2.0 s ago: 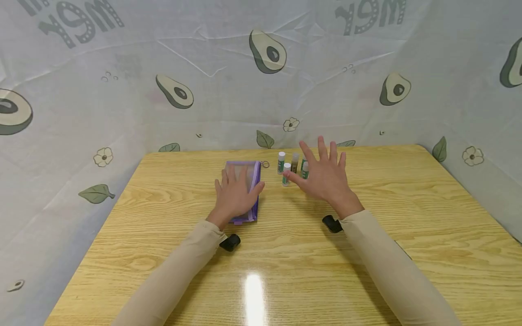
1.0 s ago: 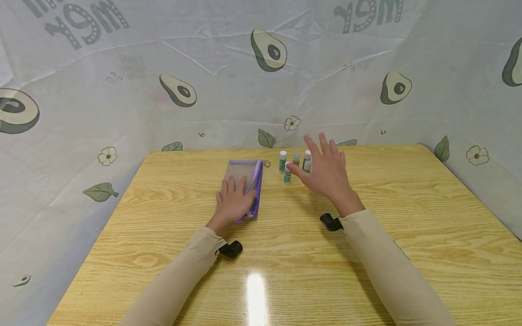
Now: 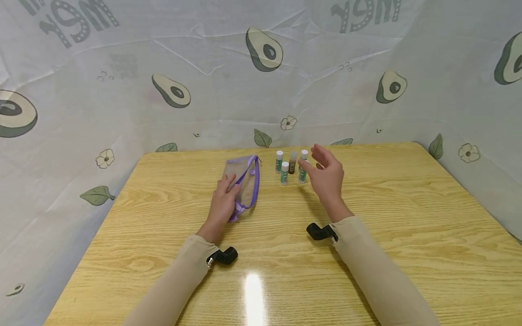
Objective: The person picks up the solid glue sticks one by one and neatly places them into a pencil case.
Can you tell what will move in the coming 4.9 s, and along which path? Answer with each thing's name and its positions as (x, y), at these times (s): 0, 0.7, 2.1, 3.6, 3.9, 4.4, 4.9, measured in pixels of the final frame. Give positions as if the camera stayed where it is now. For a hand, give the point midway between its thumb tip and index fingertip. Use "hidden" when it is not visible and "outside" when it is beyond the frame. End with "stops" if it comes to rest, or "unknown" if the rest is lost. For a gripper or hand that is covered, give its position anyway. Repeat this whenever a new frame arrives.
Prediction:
green glue stick with white cap: (303, 172) (303, 172) (303, 170) (304, 162) (303, 158) (301, 151) (295, 145)
right hand: (313, 152) (311, 162) (308, 169) (309, 161) (308, 157) (305, 150) (300, 144)

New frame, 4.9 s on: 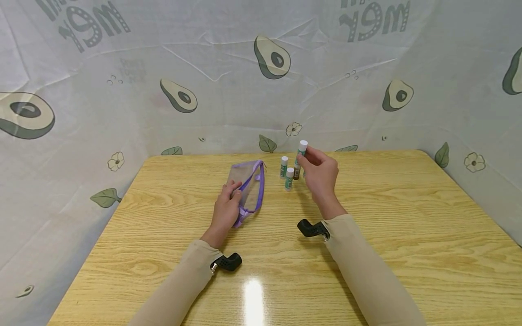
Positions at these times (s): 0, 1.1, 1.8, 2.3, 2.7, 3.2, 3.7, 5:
green glue stick with white cap: (301, 152) (289, 150) (272, 158) (265, 160) (265, 161) (262, 166) (260, 170) (260, 179)
right hand: (306, 150) (293, 148) (275, 157) (269, 159) (267, 160) (265, 165) (265, 169) (264, 177)

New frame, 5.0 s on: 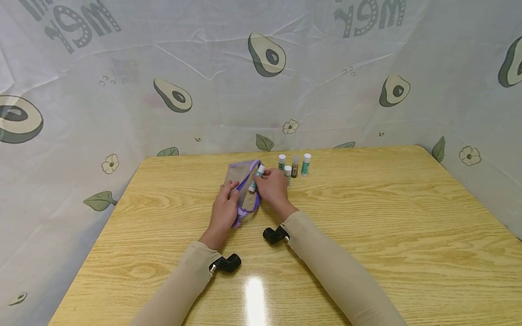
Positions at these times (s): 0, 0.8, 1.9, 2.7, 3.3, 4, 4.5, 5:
green glue stick with white cap: (257, 178) (256, 178) (248, 186) (248, 185) hidden hidden (249, 187) (249, 187)
right hand: (262, 176) (263, 176) (263, 171) (265, 152) (274, 146) (296, 138) (316, 131) (322, 128)

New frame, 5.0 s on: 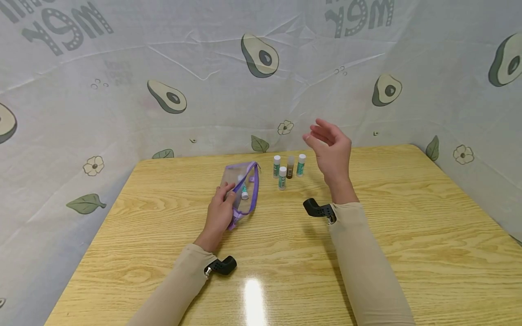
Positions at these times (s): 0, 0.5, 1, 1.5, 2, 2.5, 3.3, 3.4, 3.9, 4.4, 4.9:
green glue stick with white cap: (301, 165) (301, 165) (301, 165) (301, 165) (301, 165) (301, 165) (301, 164) (301, 165) (302, 163) (304, 159) (305, 152)
right hand: (315, 127) (314, 131) (310, 141) (307, 149) (305, 155) (303, 160) (305, 163) (304, 163) (305, 162) (308, 158) (309, 151)

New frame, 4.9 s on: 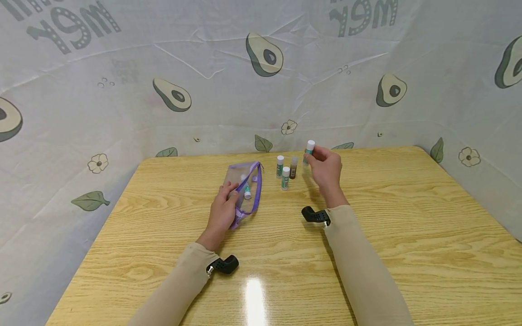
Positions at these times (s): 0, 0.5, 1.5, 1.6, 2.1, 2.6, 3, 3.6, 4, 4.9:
green glue stick with white cap: (308, 151) (308, 146) (307, 144) (307, 144) (304, 144) (297, 144) (289, 145) (279, 149) (271, 153) (260, 161)
right hand: (312, 150) (312, 144) (311, 142) (311, 141) (307, 142) (301, 142) (293, 143) (282, 147) (275, 151) (264, 159)

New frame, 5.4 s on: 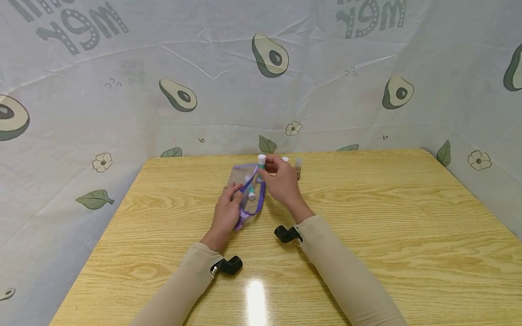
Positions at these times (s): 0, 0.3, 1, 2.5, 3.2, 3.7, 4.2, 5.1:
green glue stick with white cap: (261, 167) (259, 170) (258, 175) (261, 184) (260, 186) (255, 188) stops
right hand: (264, 165) (263, 168) (264, 174) (265, 180) (264, 184) (265, 184) (265, 183) (265, 172)

